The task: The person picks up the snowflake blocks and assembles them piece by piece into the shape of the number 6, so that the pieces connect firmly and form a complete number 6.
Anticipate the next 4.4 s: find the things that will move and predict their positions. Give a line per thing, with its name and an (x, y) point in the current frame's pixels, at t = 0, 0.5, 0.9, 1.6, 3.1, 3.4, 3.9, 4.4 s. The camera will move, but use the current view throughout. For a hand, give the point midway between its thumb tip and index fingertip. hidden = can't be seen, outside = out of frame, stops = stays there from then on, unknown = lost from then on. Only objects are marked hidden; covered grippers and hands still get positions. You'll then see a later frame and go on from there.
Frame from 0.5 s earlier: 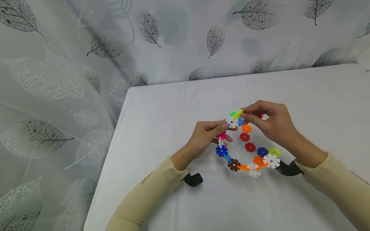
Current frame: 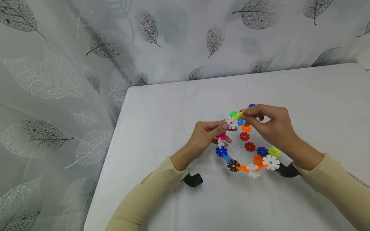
multicolored snowflake block chain: (227, 159) (227, 159) (229, 159) (231, 159) (233, 156) (233, 156) (235, 156) (236, 158)

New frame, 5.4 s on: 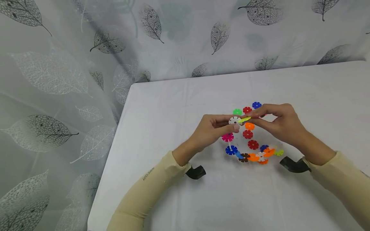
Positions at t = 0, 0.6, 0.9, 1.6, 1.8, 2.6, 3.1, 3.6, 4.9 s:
multicolored snowflake block chain: (238, 155) (233, 149) (233, 147) (233, 146) (233, 144) (232, 145) (232, 150) (233, 152) (237, 155)
yellow-green snowflake block: (245, 120) (233, 111) (228, 108) (226, 107) (225, 106) (226, 110) (226, 111) (227, 114) (234, 118)
yellow-green snowflake block: (279, 152) (279, 152) (279, 152) (279, 152) (279, 152) (277, 150) (275, 143) (263, 117) (245, 111)
left hand: (240, 123) (232, 113) (227, 109) (225, 107) (225, 107) (226, 112) (226, 111) (228, 113) (233, 119)
right hand: (252, 121) (255, 103) (282, 87) (281, 114) (276, 137) (276, 152) (274, 144) (266, 116) (248, 108)

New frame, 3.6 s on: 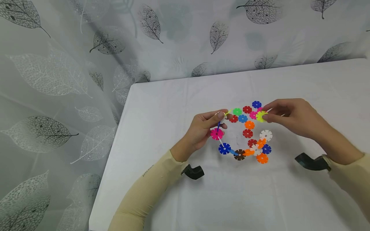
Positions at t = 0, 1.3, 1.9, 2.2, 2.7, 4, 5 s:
multicolored snowflake block chain: (232, 152) (237, 155) (235, 150) (235, 151) (237, 153) (231, 137) (232, 133)
yellow-green snowflake block: (226, 114) (233, 117) (234, 119) (235, 119) (234, 119) hidden hidden
yellow-green snowflake block: (262, 116) (242, 110) (243, 111) (243, 112) (240, 114) (219, 100) (214, 97)
left hand: (227, 113) (232, 118) (232, 120) (233, 120) (233, 119) (218, 100) (213, 97)
right hand: (265, 115) (247, 107) (250, 110) (249, 111) (246, 114) (282, 82) (265, 145)

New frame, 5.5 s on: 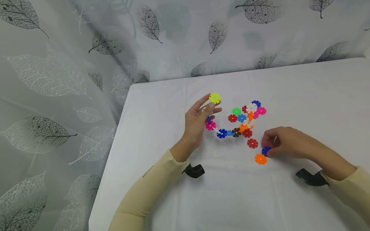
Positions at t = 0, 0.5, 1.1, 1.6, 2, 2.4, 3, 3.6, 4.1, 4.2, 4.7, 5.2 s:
multicolored snowflake block chain: (230, 133) (226, 133) (233, 137) (235, 136) (237, 136) (238, 139) (244, 144) (234, 148) (240, 147) (239, 148) (237, 145) (236, 144)
yellow-green snowflake block: hidden hidden hidden hidden hidden hidden (225, 116) (220, 118) (216, 119) stops
yellow-green snowflake block: (214, 98) (220, 101) (227, 105) (229, 106) (230, 107) (230, 107) (232, 110) (226, 114) (218, 110) (218, 111) (218, 113) (217, 114)
dark blue snowflake block: (267, 151) (259, 137) (246, 106) (243, 105) (242, 105) (241, 104) (241, 106) (238, 112) (227, 104) (226, 105) (225, 106) (224, 108)
left hand: (214, 99) (219, 102) (225, 106) (228, 108) (230, 109) (229, 108) (233, 111) (234, 112) (224, 104) (223, 104) (221, 105) (220, 105)
right hand: (266, 152) (259, 134) (249, 101) (247, 100) (245, 101) (246, 103) (246, 106) (246, 106) (287, 80) (288, 81) (268, 104) (264, 112)

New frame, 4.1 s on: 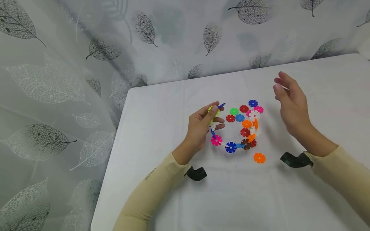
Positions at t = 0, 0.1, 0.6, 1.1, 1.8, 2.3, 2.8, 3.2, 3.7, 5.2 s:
multicolored snowflake block chain: (237, 146) (236, 147) (234, 144) (233, 143) (228, 137) stops
yellow-green snowflake block: (212, 119) (212, 119) (212, 121) (211, 121) hidden hidden hidden hidden (215, 128) (202, 129)
yellow-green snowflake block: (214, 111) (214, 112) (214, 114) (213, 115) (212, 115) (213, 115) (214, 116) (215, 116) (216, 117) (201, 118)
dark blue snowflake block: (221, 105) (220, 106) (219, 107) (218, 109) (221, 111) (221, 111) (223, 111) (223, 112) (225, 114) (207, 115)
pink snowflake block: (259, 110) (259, 110) (259, 110) (259, 110) (259, 107) (246, 100) (234, 107) (233, 108) (231, 109) (212, 109)
left hand: (220, 105) (219, 105) (217, 106) (216, 106) (221, 111) (222, 110) (222, 111) (223, 112) (226, 114) (214, 110)
right hand: (280, 79) (281, 80) (264, 103) (260, 111) (262, 107) (249, 98) (238, 107) (237, 107) (236, 109) (259, 128)

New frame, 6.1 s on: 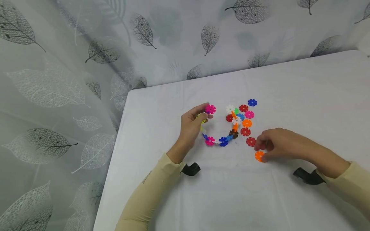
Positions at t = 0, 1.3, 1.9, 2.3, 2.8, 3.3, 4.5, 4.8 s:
multicolored snowflake block chain: (227, 139) (229, 141) (228, 142) (230, 140) (232, 139) (231, 140) (228, 146) (227, 147)
yellow-green snowflake block: (203, 119) (206, 121) (207, 121) (211, 121) (214, 123) (205, 119) (203, 126) (205, 127)
dark blue snowflake block: hidden (214, 118) (215, 118) (218, 116) (222, 117) hidden hidden hidden
pink snowflake block: (210, 109) (220, 115) (221, 115) (225, 112) (229, 114) (218, 111) (210, 112) (211, 113)
orange snowflake block: (260, 156) (232, 118) (231, 116) (233, 113) (236, 114) (228, 111) (219, 114) (220, 116)
left hand: (209, 108) (220, 116) (222, 116) (225, 114) (229, 115) (218, 109) (214, 112) (215, 113)
right hand: (260, 157) (236, 115) (236, 112) (237, 110) (240, 112) (275, 85) (244, 111) (241, 114)

